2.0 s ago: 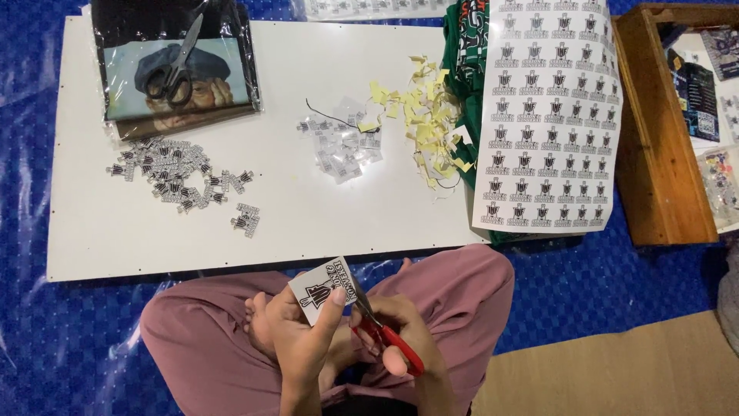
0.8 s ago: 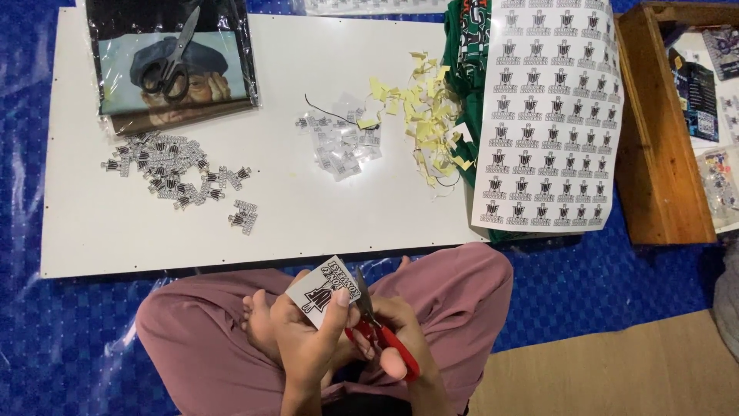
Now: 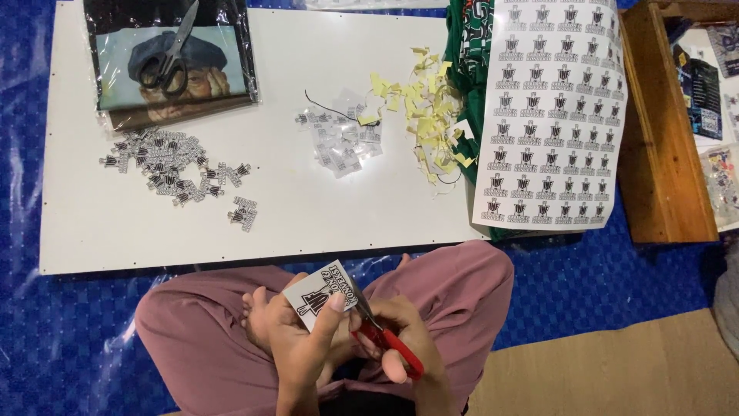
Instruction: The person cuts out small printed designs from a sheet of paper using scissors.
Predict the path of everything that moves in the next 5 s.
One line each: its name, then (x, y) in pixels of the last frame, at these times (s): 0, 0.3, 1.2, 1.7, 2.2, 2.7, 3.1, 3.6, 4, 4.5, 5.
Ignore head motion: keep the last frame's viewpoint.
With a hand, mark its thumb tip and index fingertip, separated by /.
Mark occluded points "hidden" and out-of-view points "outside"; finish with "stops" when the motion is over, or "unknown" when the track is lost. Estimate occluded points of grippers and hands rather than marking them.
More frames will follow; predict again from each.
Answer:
left hand: (342, 297)/(340, 306) (337, 296)/(337, 306) (344, 299)/(352, 313) (347, 301)/(353, 310) (344, 300)/(354, 308) (346, 305)/(351, 309) (345, 305)/(352, 311) (339, 305)/(348, 320) stops
right hand: (400, 369)/(358, 333) (403, 373)/(358, 336) (365, 340)/(357, 336) (362, 335)/(357, 338) (392, 362)/(356, 336) (370, 350)/(358, 337) (403, 376)/(358, 341) (403, 379)/(354, 342) (362, 352)/(354, 346) (357, 347)/(350, 341) (356, 347)/(350, 342)

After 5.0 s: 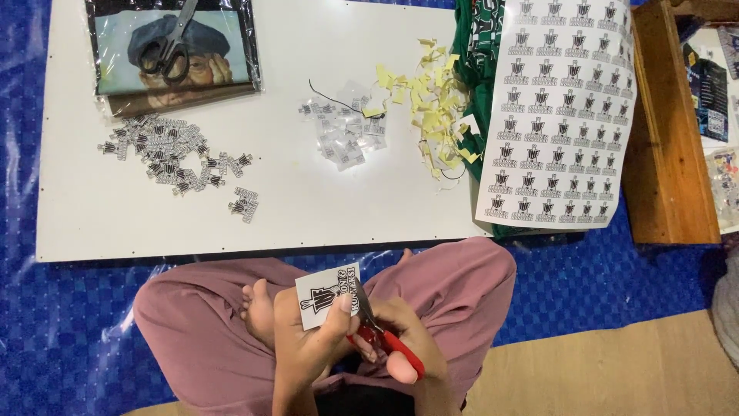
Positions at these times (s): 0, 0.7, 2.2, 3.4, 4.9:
right hand: (360, 341)/(353, 336) (364, 338)/(355, 338) (377, 329)/(355, 329) (367, 326)/(350, 331) (363, 342)/(347, 330)

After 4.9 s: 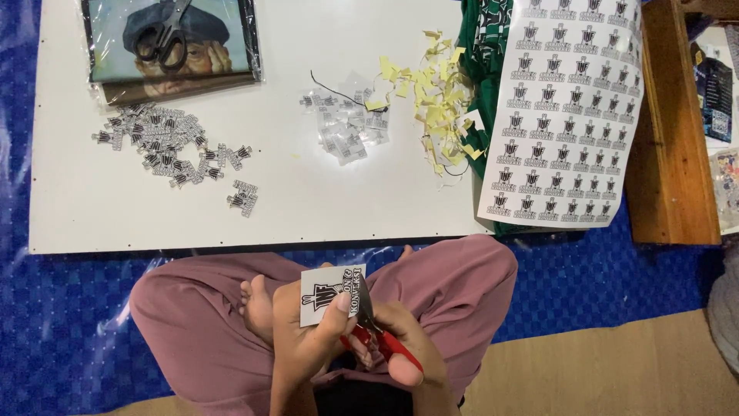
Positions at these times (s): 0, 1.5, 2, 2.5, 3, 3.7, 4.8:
left hand: (344, 301)/(350, 318) (359, 304)/(365, 307) (358, 306)/(363, 312) (359, 310)/(364, 315) (356, 308)/(361, 314) (355, 297)/(359, 296) (355, 300)/(359, 308)
right hand: (363, 342)/(347, 329) (369, 322)/(346, 315) (369, 335)/(350, 322) (408, 364)/(357, 329) (416, 375)/(359, 333) stops

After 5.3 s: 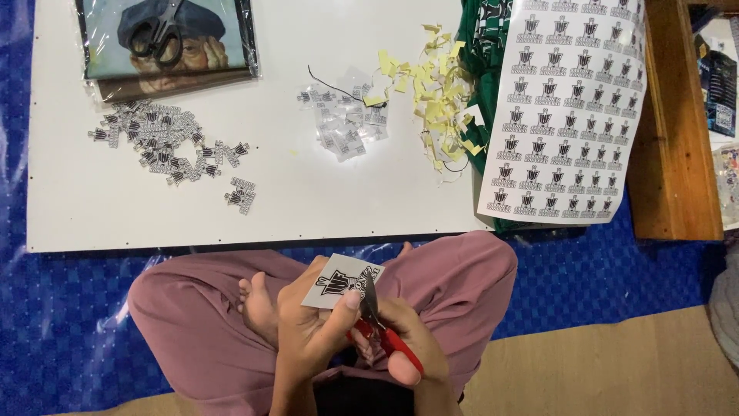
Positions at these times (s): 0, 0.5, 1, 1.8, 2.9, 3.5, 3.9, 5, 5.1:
small printed logo sticker: (341, 283) (338, 285) (339, 285) (341, 280) (345, 306) (354, 313) (354, 313) (338, 286) (338, 288)
left hand: (354, 299)/(359, 306) (351, 302)/(354, 320) (354, 304)/(356, 317) (349, 300)/(354, 314) (359, 311)/(361, 311) (364, 316)/(365, 324) (364, 317)/(363, 325) (348, 286)/(341, 297) (346, 285)/(340, 294)
right hand: (401, 367)/(344, 317) (409, 371)/(348, 326) (404, 364)/(359, 337) (413, 371)/(359, 336) (367, 324)/(347, 319) (407, 374)/(352, 322) (378, 340)/(360, 329) (358, 325)/(345, 302) (372, 346)/(348, 305)

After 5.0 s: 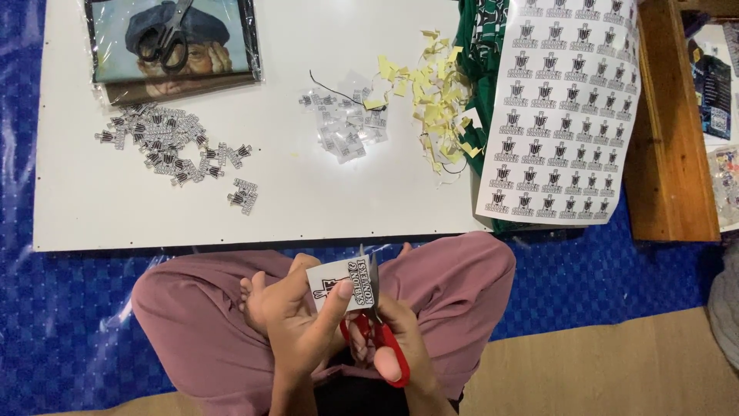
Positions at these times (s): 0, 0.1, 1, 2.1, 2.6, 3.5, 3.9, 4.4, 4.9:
small printed logo sticker: (339, 284) (339, 286) (345, 260) (331, 244) (344, 257) (349, 271) stops
red-handled scissors: (374, 319) (374, 317) (420, 266) (385, 281) (378, 283) (380, 296) stops
left hand: (349, 283)/(342, 295) (347, 283)/(341, 292) (347, 269)/(353, 261) (328, 253)/(323, 242) (358, 263)/(356, 245) (362, 277)/(359, 277) (361, 279)/(357, 284) stops
right hand: (359, 324)/(347, 301) (372, 343)/(349, 305) (383, 282)/(398, 248) (381, 306)/(358, 268) (381, 316)/(349, 255) (383, 331)/(351, 272) (372, 331)/(348, 278) (374, 329)/(353, 280) (374, 291)/(360, 281)

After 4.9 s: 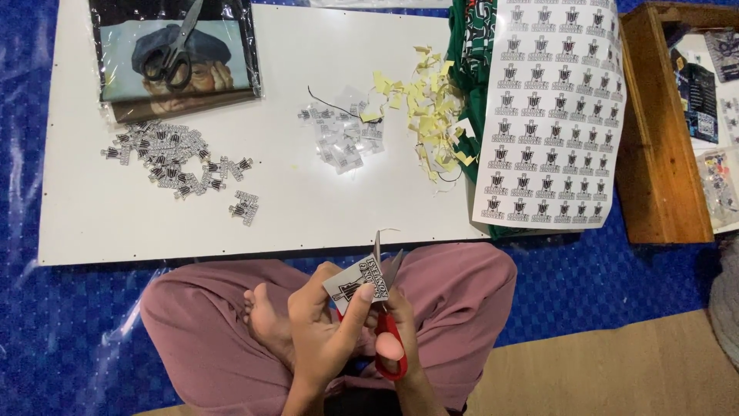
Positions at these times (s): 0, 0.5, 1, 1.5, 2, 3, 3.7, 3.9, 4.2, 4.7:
small printed logo sticker: (354, 284) (348, 285) (339, 285) (332, 284) (329, 287) (336, 293) (332, 309) stops
red-handled scissors: (382, 309) (379, 313) (370, 317) (366, 319) (366, 319) (371, 320) (368, 328) stops
left hand: (369, 289)/(361, 295) (360, 292)/(358, 291) (347, 291)/(348, 279) (345, 289)/(338, 275) (344, 294)/(338, 286) (349, 299)/(345, 291) (346, 313)/(347, 314) (345, 312)/(345, 312) stops
right hand: (376, 301)/(362, 292) (362, 311)/(352, 294) (356, 315)/(343, 301) (352, 319)/(340, 317) (350, 325)/(344, 322) (357, 313)/(342, 312) (351, 330)/(345, 334) (365, 340)/(349, 336) (370, 343)/(352, 338) (368, 345)/(349, 335)

